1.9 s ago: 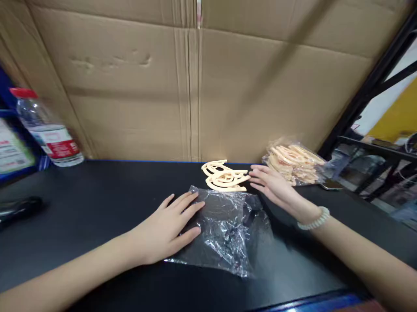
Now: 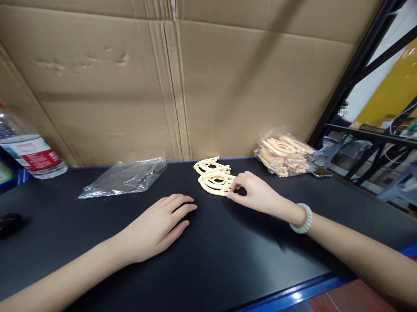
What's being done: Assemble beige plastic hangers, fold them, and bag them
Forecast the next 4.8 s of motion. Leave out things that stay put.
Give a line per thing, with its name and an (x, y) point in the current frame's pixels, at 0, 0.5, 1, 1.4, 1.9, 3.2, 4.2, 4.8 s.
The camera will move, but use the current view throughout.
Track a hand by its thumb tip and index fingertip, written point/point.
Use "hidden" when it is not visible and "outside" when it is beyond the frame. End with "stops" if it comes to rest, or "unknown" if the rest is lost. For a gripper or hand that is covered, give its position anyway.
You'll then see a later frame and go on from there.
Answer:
beige folding hanger: (216, 184) (214, 188) (211, 192) (198, 242) (191, 233) (194, 227) (191, 250) (186, 264)
left hand: (186, 221)/(199, 212) (186, 221)/(198, 212) (186, 221)/(196, 212) (190, 224)/(196, 199) (185, 229)/(196, 201) (195, 216)/(209, 216) (198, 230)/(189, 242) (199, 241)/(185, 256)
right hand: (229, 194)/(233, 195) (235, 193)/(238, 196) (228, 203)/(231, 198) (229, 202)/(227, 208) (224, 194)/(227, 202) (215, 211)/(228, 214) (214, 227)/(216, 234) (217, 258)/(227, 260)

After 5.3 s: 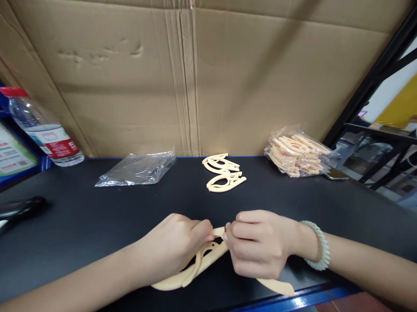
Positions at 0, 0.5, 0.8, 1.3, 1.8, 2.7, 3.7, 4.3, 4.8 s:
beige folding hanger: (201, 259) (203, 252) (198, 259) (182, 239) (182, 236) (180, 230) (205, 204) (213, 202) (214, 201)
beige folding hanger: (225, 182) (225, 182) (225, 182) (225, 182) (224, 180) (190, 171) (196, 170) stops
beige folding hanger: (220, 163) (220, 163) (220, 163) (220, 163) (220, 163) (195, 159) (202, 158) stops
small beige hanger end piece: hidden hidden hidden (257, 191) (257, 171) stops
left hand: (210, 235)/(199, 252) (211, 226)/(215, 225) (206, 230)/(204, 242) (207, 208)/(203, 228) (208, 204)/(206, 223) (203, 195)/(206, 205) (212, 186)/(214, 184) (216, 193)/(216, 195) (216, 187)/(216, 199)
right hand: (230, 258)/(243, 259) (231, 222)/(231, 235) (224, 234)/(230, 244) (253, 204)/(250, 210) (244, 186)/(234, 178) (199, 172)/(193, 157) (232, 199)/(221, 191) (223, 214)/(223, 216) (228, 207)/(231, 214)

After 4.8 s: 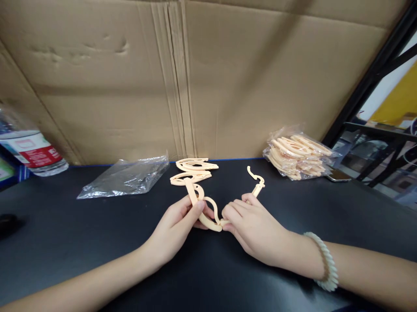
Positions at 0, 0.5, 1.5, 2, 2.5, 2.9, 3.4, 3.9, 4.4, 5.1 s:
beige folding hanger: (210, 214) (194, 209) (205, 220) (206, 222) (207, 220) (207, 222) (200, 216) (212, 220) (217, 233) (181, 247)
curved beige hanger arm: hidden (249, 210) (242, 184) stops
small beige hanger end piece: hidden hidden hidden hidden hidden hidden (237, 215) (251, 235) (250, 247) (258, 166)
left hand: (210, 200)/(211, 213) (198, 190)/(196, 209) (213, 203)/(214, 204) (214, 210)/(214, 196) (211, 208)/(209, 193) (211, 210)/(212, 193) (207, 206)/(207, 196) (208, 219)/(217, 211) (200, 234)/(212, 231) (205, 206)/(205, 221)
right hand: (225, 220)/(229, 228) (226, 239)/(230, 248) (234, 227)/(215, 228) (232, 232)/(215, 234) (232, 231)/(217, 234) (234, 227)/(214, 210) (231, 207)/(223, 195) (225, 213)/(224, 230) (223, 236)/(227, 251) (267, 169)/(252, 170)

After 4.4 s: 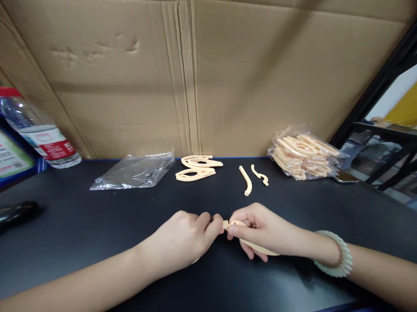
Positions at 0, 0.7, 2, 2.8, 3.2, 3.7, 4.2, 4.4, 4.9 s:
beige folding hanger: (222, 226) (187, 237) (207, 220) (211, 227) (210, 230) (211, 230) (203, 229) (206, 228) (214, 187)
small beige hanger end piece: (253, 242) (263, 163) (259, 173) stops
beige hanger hook: hidden hidden (229, 207) (241, 213) (243, 217) (247, 226) (245, 170) (233, 177) (230, 175)
left hand: (205, 226)/(216, 224) (210, 200)/(209, 215) (208, 196)/(203, 178) (222, 231)/(220, 234) (225, 237)/(220, 244) (226, 239)/(220, 247) (224, 239)/(219, 247) (223, 239)/(220, 245) (208, 218)/(220, 207)
right hand: (227, 229)/(230, 244) (272, 166)/(257, 167) (228, 240)/(226, 231) (230, 234)/(233, 231) (228, 248)/(238, 238) (226, 246)/(237, 240) (249, 187)/(239, 183) (239, 192)/(232, 183) (240, 196)/(233, 192)

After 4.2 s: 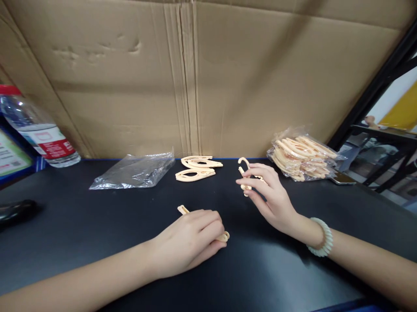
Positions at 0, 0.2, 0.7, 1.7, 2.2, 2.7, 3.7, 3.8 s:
beige folding hanger: (203, 228) (205, 228) (214, 187) (217, 179) (218, 185) (213, 182) stops
beige folding hanger: (194, 174) (194, 174) (194, 174) (194, 174) (194, 174) (194, 174) (191, 182) (192, 182)
beige hanger hook: (245, 171) (232, 177) stops
left hand: (224, 238)/(218, 246) (223, 238)/(220, 244) (208, 218)/(220, 207) (209, 220)/(218, 201) (208, 222)/(222, 212) (211, 224)/(220, 210) (194, 190)/(187, 191) (195, 190)/(188, 192)
right hand: (249, 187)/(239, 183) (239, 192)/(232, 183) (239, 196)/(233, 193) (234, 222)/(225, 221) stops

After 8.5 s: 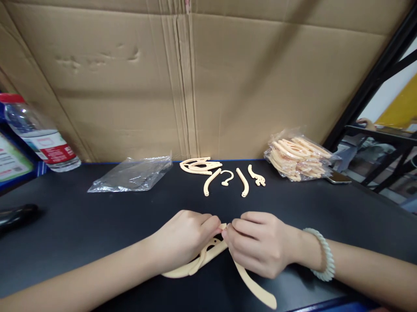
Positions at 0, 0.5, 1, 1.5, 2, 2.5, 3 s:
beige folding hanger: (208, 252) (195, 254) (189, 235) (192, 224) (198, 221) (205, 218) (208, 211)
small beige hanger end piece: hidden (275, 284) (260, 177) (263, 180) stops
left hand: (218, 229)/(209, 242) (218, 223)/(209, 239) (214, 206)/(210, 226) (203, 189)/(211, 196) (207, 188)/(212, 190) (217, 203)/(218, 191) (215, 200)/(218, 197)
right hand: (233, 248)/(234, 248) (241, 251)/(241, 254) (263, 181)/(262, 166) (249, 190)/(240, 180) (228, 231)/(206, 222) (226, 230)/(208, 224) (225, 231)/(215, 222)

